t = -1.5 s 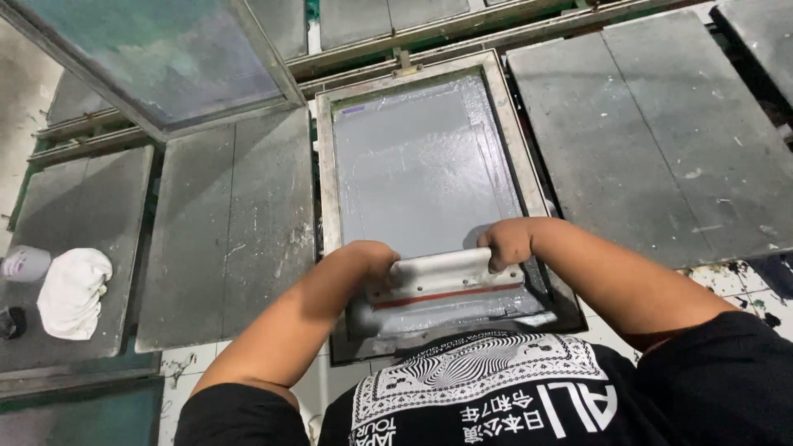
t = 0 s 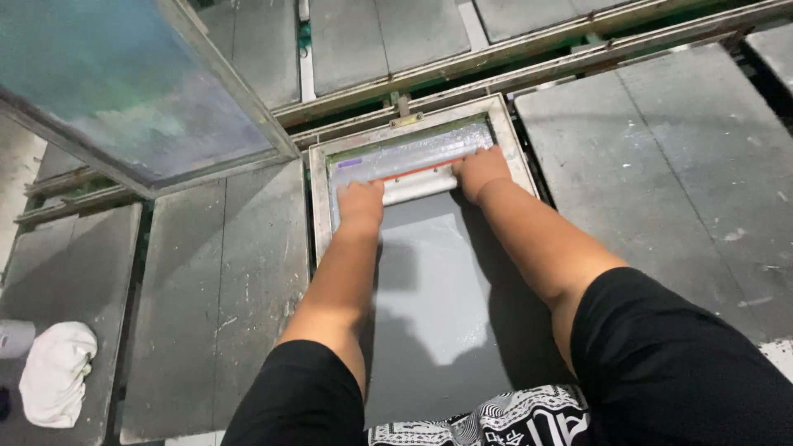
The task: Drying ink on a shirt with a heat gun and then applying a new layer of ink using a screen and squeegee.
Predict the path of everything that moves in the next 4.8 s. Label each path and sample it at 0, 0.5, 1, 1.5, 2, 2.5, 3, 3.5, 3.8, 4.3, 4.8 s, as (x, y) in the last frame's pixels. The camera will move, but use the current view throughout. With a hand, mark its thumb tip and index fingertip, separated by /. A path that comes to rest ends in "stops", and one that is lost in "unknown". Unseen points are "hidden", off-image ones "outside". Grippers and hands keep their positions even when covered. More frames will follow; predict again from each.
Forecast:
metal squeegee with red blade: (419, 183) (430, 250) (456, 339) (460, 356) (443, 296) (425, 212) (437, 242) (459, 314) (472, 362) (449, 289) (421, 149)
left hand: (371, 198)/(376, 193) (378, 265)/(385, 250) (396, 350)/(398, 340) (380, 392)/(401, 372) (388, 310)/(398, 296) (371, 223)/(373, 221) (384, 252)/(392, 251) (395, 332)/(397, 322) (407, 386)/(416, 361) (386, 330)/(400, 303) (368, 173)/(374, 176)
right hand: (465, 174)/(461, 180) (491, 250)/(485, 249) (531, 347)/(508, 324) (521, 368)/(515, 341) (499, 289)/(486, 275) (479, 214)/(478, 205) (496, 246)/(489, 236) (529, 320)/(520, 312) (550, 375)/(539, 360) (513, 264)/(512, 260) (468, 144)/(469, 152)

